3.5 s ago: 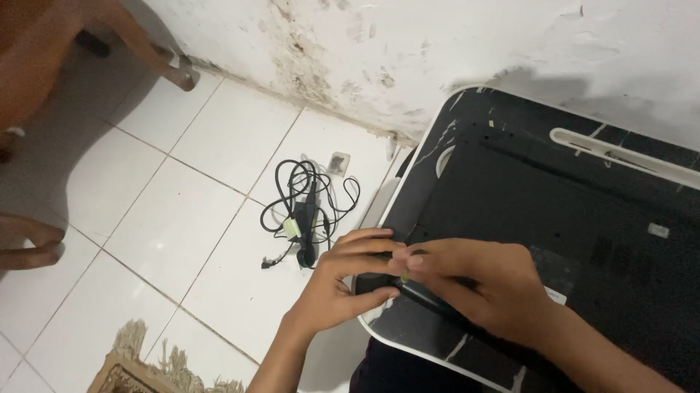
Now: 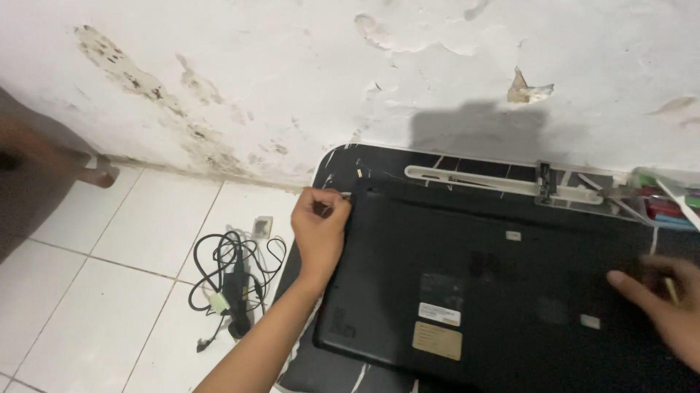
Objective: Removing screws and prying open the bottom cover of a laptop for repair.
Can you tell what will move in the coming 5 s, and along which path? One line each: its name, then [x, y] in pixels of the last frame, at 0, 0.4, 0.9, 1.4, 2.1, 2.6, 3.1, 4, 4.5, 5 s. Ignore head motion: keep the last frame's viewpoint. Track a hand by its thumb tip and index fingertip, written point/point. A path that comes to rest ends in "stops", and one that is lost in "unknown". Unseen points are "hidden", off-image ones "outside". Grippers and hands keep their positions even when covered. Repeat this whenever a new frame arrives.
black laptop: [487, 300] [492, 294] [499, 283] [500, 293] [491, 278] [492, 269] stops
green screwdriver: [670, 289] hidden hidden hidden [548, 332] [471, 331] [473, 339] [475, 341] [474, 345] [468, 343]
left hand: [340, 199]/[337, 204] [336, 196]/[329, 184] [333, 210]/[336, 200] [371, 187]/[377, 175] [409, 186]/[417, 176] [414, 175]/[419, 169] stops

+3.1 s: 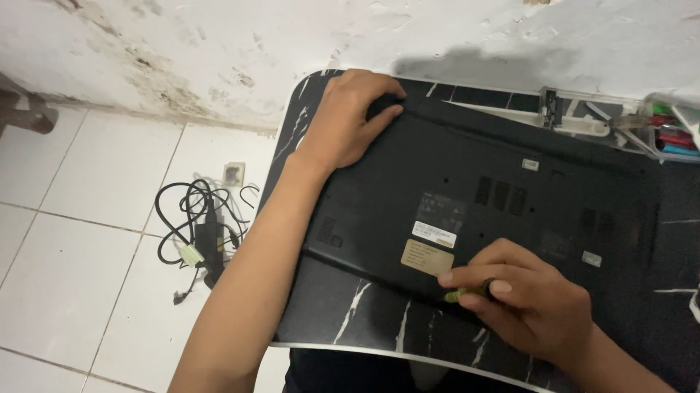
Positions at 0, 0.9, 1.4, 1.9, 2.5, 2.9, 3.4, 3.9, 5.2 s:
green screwdriver: [468, 291] [470, 293] [469, 298] [461, 295] [455, 288] [458, 284] [474, 273] [465, 278] [463, 279]
right hand: [468, 301]/[493, 273] [472, 306]/[502, 281] [466, 313]/[491, 294] [456, 310]/[469, 290] [449, 306]/[464, 281] [447, 309]/[463, 274] [472, 297]/[494, 251] [462, 299]/[479, 260] [458, 303]/[475, 253]

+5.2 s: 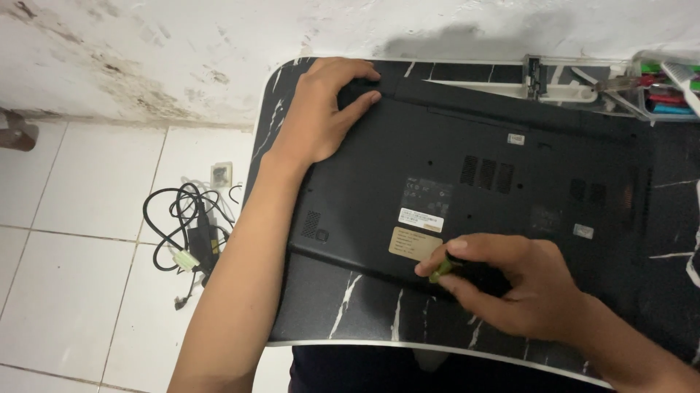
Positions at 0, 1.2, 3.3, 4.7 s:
green screwdriver: [444, 267] [451, 266] [679, 257] [621, 347]
left hand: [375, 93]/[378, 79] [376, 93]/[378, 79] [324, 98]/[321, 82] [397, 134]/[400, 101]
right hand: [442, 291]/[453, 241] [442, 289]/[460, 241] [682, 258]/[673, 269] [579, 363]/[668, 343]

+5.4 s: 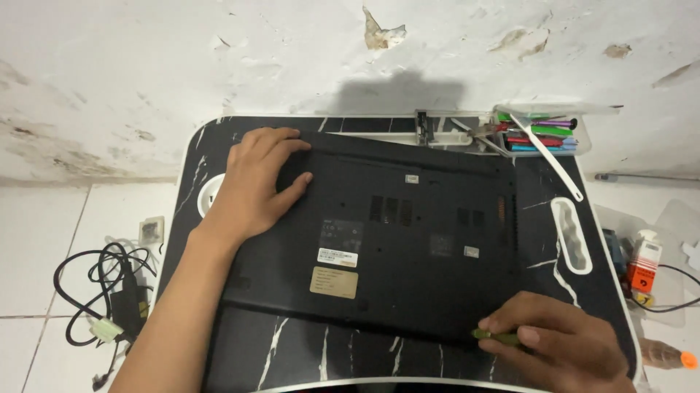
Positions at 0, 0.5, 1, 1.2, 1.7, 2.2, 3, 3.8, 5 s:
green screwdriver: [501, 337] [501, 337] [497, 344] [494, 342] [497, 342] [508, 336] [503, 334] [507, 330] [543, 306]
left hand: [306, 178]/[307, 151] [308, 177]/[308, 150] [308, 177]/[308, 150] [308, 177]/[308, 151] [308, 177]/[308, 151] [308, 177]/[308, 150] [311, 176]/[312, 150] [309, 177]/[309, 151] [344, 204]/[348, 173]
right hand: [493, 362]/[515, 321] [485, 360]/[508, 317] [489, 362]/[507, 324] [474, 358]/[512, 330] [479, 354]/[523, 328] [487, 349]/[513, 314] [492, 347]/[534, 321] [505, 351]/[533, 312] [530, 310]/[580, 292]

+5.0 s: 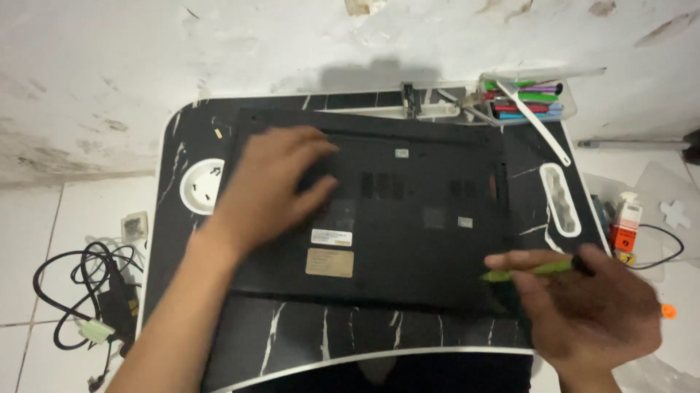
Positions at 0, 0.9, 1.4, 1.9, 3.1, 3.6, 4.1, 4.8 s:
green screwdriver: [536, 270] [482, 140] hidden hidden [569, 313] [561, 327] [562, 316] [555, 306]
left hand: [331, 183]/[334, 151] [258, 177]/[258, 180] [201, 198]/[199, 187] [209, 197]/[208, 192] [183, 152]/[184, 154] [251, 135]/[250, 137] [282, 149]/[280, 141] [284, 146]/[280, 140]
right hand: [524, 275]/[572, 253] [481, 124]/[471, 125] unknown

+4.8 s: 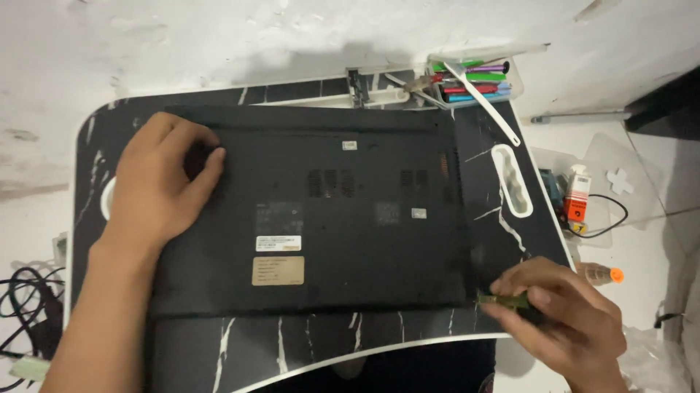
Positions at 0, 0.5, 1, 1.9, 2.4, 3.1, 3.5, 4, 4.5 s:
black laptop: [312, 207] [312, 217] [308, 221] [273, 232] [258, 259] [267, 234] [268, 203] [268, 200] [269, 193]
green screwdriver: [507, 300] [521, 216] [470, 205] hidden hidden hidden hidden hidden hidden
clear plastic panel with circuit board: [383, 86] [383, 86] [383, 86] [388, 87] [405, 120] [479, 151] [499, 97] [459, 161] [454, 172]
left hand: [217, 153]/[213, 146] [215, 152]/[197, 125] [216, 152]/[181, 104] [245, 156]/[220, 119] [229, 187]/[213, 142] [243, 155]/[230, 128] [238, 120]/[226, 102] [237, 117]/[223, 92] [239, 119]/[234, 88]
right hand: [488, 316]/[533, 286] [516, 226]/[512, 199] [424, 209]/[452, 189] [417, 126]/[411, 110] [416, 158]/[418, 159] [479, 194]/[481, 185] [512, 144]/[512, 132] [477, 204]/[475, 194] [488, 154]/[490, 151]

